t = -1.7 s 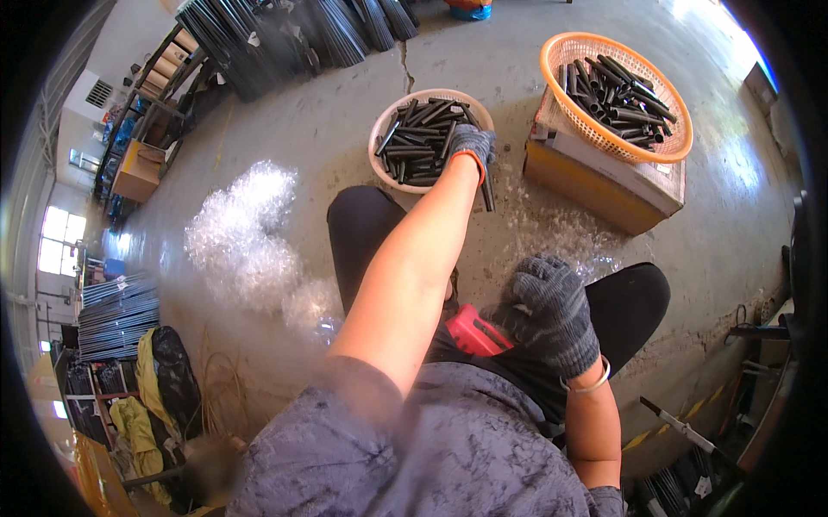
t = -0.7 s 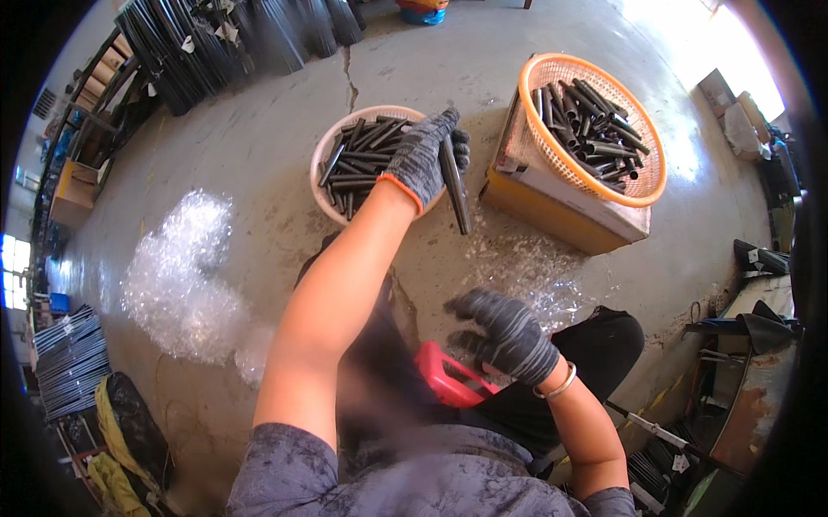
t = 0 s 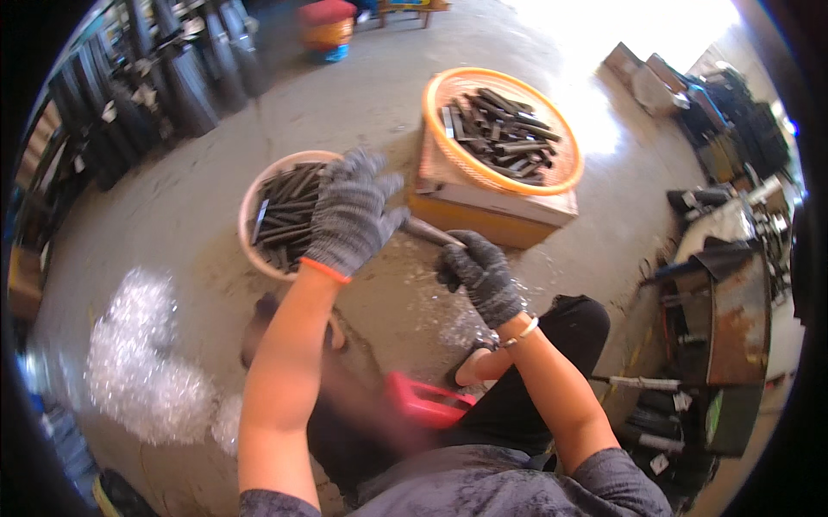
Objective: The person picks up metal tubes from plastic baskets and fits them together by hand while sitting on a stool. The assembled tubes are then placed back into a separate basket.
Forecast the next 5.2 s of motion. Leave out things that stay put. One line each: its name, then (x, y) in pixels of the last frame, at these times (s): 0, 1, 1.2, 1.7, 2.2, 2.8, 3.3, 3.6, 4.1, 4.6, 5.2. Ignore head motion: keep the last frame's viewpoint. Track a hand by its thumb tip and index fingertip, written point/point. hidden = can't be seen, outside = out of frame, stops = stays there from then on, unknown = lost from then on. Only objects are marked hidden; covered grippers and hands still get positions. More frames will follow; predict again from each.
dark metal tube: (424, 231) (458, 232) (453, 231) (441, 221) (439, 217) (438, 213) (441, 221) (442, 218) (437, 237) stops
left hand: (403, 204)/(398, 183) (463, 243)/(459, 237) (465, 241)/(459, 235) (446, 235)/(446, 200) (449, 233)/(445, 198) (441, 229)/(446, 186) (455, 240)/(446, 195) (454, 234)/(446, 201) (454, 217)/(449, 202) (454, 224)/(447, 207) (456, 224)/(449, 207)
right hand: (450, 249)/(442, 240) (474, 235)/(472, 218) (476, 225)/(480, 210) (455, 222)/(457, 205) (460, 203)/(450, 196) (454, 211)/(448, 196) (457, 208)/(448, 198) (459, 208)/(451, 197) (463, 204)/(460, 202) (465, 205)/(464, 204) (502, 181)/(495, 181)

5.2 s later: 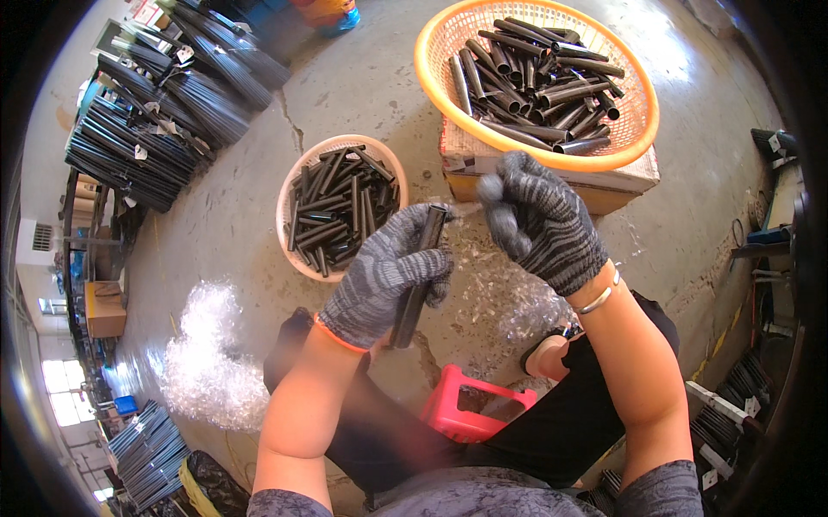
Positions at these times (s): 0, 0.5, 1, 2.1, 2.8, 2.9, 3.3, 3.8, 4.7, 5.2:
dark metal tube: (418, 277) (388, 287) (378, 274) (355, 274) (359, 261) (363, 259) (366, 264) (350, 253) (365, 246) (373, 254)
dark metal tube: hidden hidden hidden hidden hidden hidden hidden hidden (502, 148) (412, 266)
left hand: (447, 258)/(451, 219) (411, 240)/(426, 222) (388, 228)/(409, 212) (364, 224)/(380, 207) (366, 206)/(383, 195) (367, 205)/(384, 194) (358, 201)/(380, 200) (343, 188)/(370, 181) (378, 195)/(385, 175) (409, 222)/(414, 187)
right hand: (519, 176)/(510, 174) (541, 223)/(542, 224) (628, 267)/(626, 280) (512, 284)/(515, 269) (540, 270)/(557, 233) (548, 274)/(558, 238) (537, 250)/(519, 213) (581, 97)/(576, 90) (517, 197)/(512, 153) (448, 301)/(445, 245)

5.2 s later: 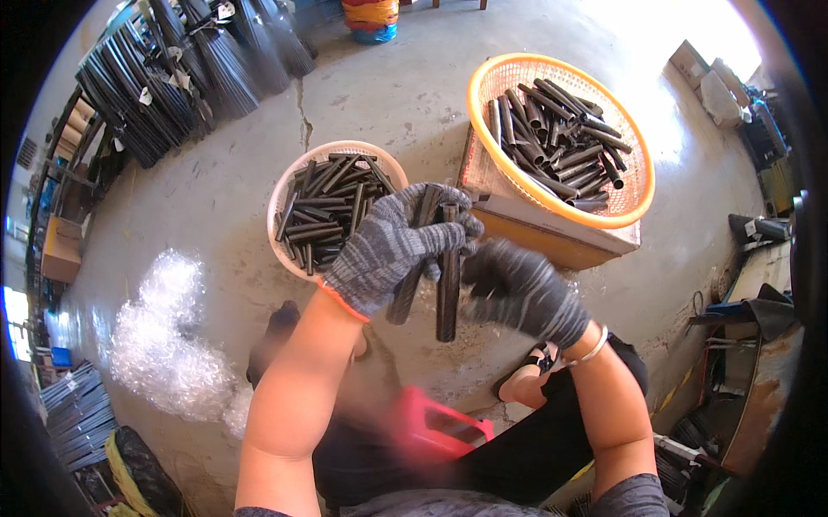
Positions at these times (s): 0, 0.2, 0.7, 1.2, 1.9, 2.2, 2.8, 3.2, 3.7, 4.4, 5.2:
dark metal tube: (414, 255) (433, 283) (452, 300) (470, 290) (454, 289) (461, 302) (454, 295) (454, 295) (455, 298) (455, 296) (394, 294)
dark metal tube: (449, 273) (455, 314) (469, 334) (480, 330) (466, 334) (462, 348) (461, 339) (461, 337) (460, 340) (470, 335) (414, 334)
left hand: (460, 233)/(464, 203) (474, 289)/(490, 250) (491, 327)/(503, 242) (505, 326)/(524, 225) (489, 315)/(488, 224) (485, 333)/(498, 237) (484, 315)/(492, 246) (483, 321)/(485, 235) (482, 325)/(496, 247) (481, 336)/(505, 261) (425, 300)/(438, 262)
right hand: (469, 312)/(472, 262) (517, 291)/(522, 180) (505, 303)/(497, 287) (574, 223)/(550, 249) (504, 306)/(497, 244) (496, 304)/(488, 279) (631, 209)/(610, 206) (501, 306)/(493, 269) (497, 299)/(484, 283) (498, 271)/(491, 253) (562, 274)/(565, 261)

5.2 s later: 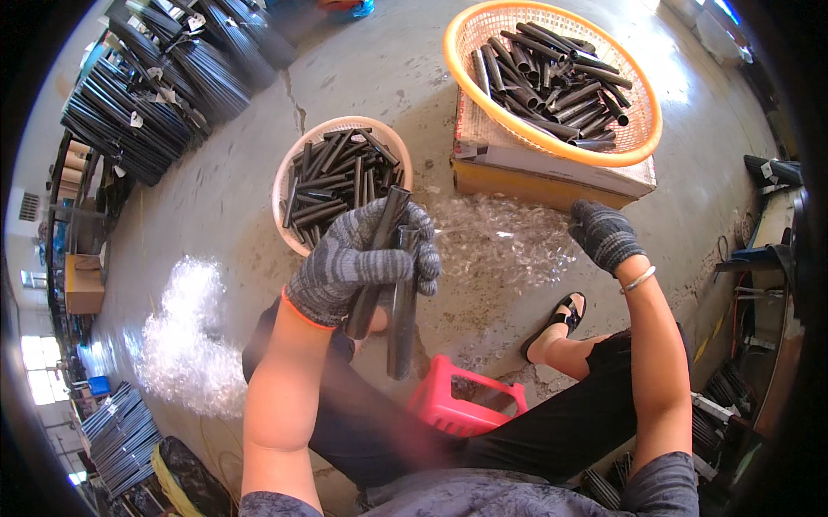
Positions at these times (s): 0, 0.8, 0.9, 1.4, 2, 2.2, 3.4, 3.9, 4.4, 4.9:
dark metal tube: (378, 261) (433, 277) (429, 269) (405, 239) (409, 212) (432, 204) (454, 216) (450, 198) (439, 201) (437, 182)
dark metal tube: (404, 302) (447, 319) (448, 309) (441, 274) (441, 231) (467, 223) (484, 236) (477, 218) (468, 215) (462, 202)
left hand: (408, 264)/(424, 222) (470, 293)/(483, 249) (462, 278)/(478, 237) (447, 212)/(468, 208) (452, 191)/(460, 178) (465, 187)/(473, 171) (490, 209)/(494, 200) (477, 198)/(487, 194) stops
right hand: (575, 224)/(577, 209) (495, 238)/(493, 237) (529, 238)/(530, 231) (478, 199)/(459, 165) (514, 299)/(517, 298) (523, 222)/(518, 215) (518, 198)/(500, 185) (524, 242)/(522, 237) (523, 212)/(509, 208) (528, 191)/(519, 175)

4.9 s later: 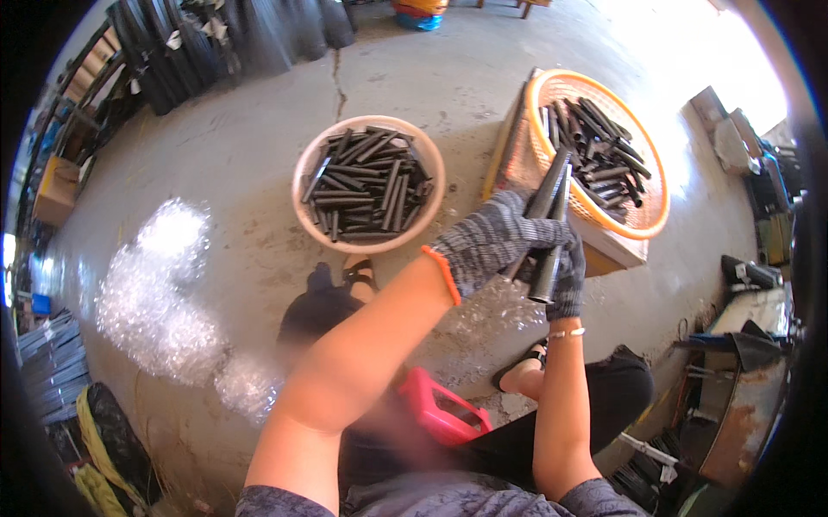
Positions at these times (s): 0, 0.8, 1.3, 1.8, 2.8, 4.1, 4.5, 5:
dark metal tube: (538, 211) (514, 189) (534, 202) (530, 199) (540, 200) (558, 199) (575, 203) (546, 261)
dark metal tube: (552, 233) (545, 216) (557, 232) (549, 230) (554, 229) (569, 230) (578, 233) (542, 286)
left hand: (572, 231)/(566, 230) (555, 214)/(563, 205) (563, 232)/(565, 220) (562, 235)/(562, 229) (565, 245)/(566, 241) (568, 249)/(569, 245) (566, 257)/(565, 250) (545, 289)/(546, 258)
right hand: (562, 240)/(555, 225) (517, 330)/(524, 314) (529, 237)/(528, 221) (520, 284)/(525, 276) (528, 266)/(534, 241) (530, 257)/(522, 246) (520, 302)/(527, 294) (582, 271)/(577, 241)

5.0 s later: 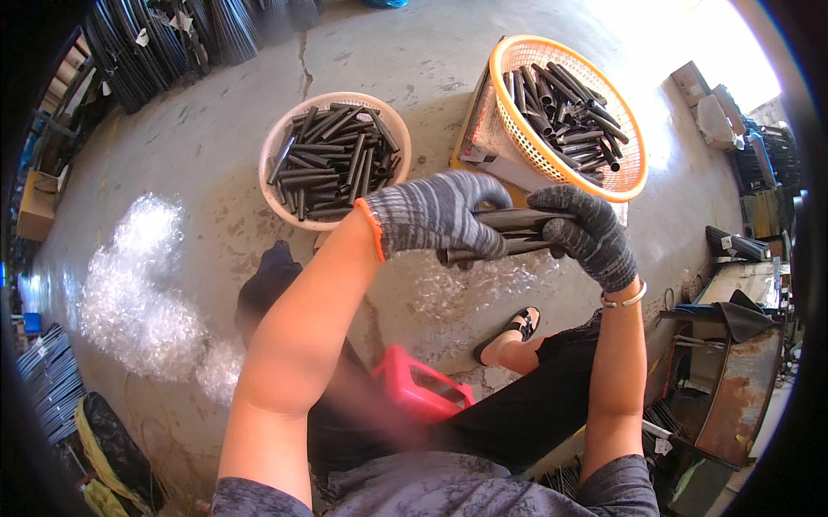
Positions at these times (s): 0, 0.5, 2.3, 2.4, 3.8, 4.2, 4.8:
dark metal tube: (505, 221) (504, 214) (414, 156) (411, 155) (349, 134) (341, 122) (351, 118)
dark metal tube: (502, 248) (495, 233) (439, 127) (437, 125) (387, 107) (374, 96) (388, 97)
left hand: (503, 250)/(505, 218) (491, 206)/(497, 169) (428, 97)/(436, 105) (427, 95)/(434, 103) (381, 79)/(393, 83) (390, 72)/(396, 81) (401, 71)/(403, 80)
right hand: (546, 229)/(539, 199) (522, 224)/(522, 207) (492, 228)/(491, 251) (492, 230)/(488, 254) (498, 247)/(535, 164) (440, 250)/(415, 238) (472, 300)/(477, 277)

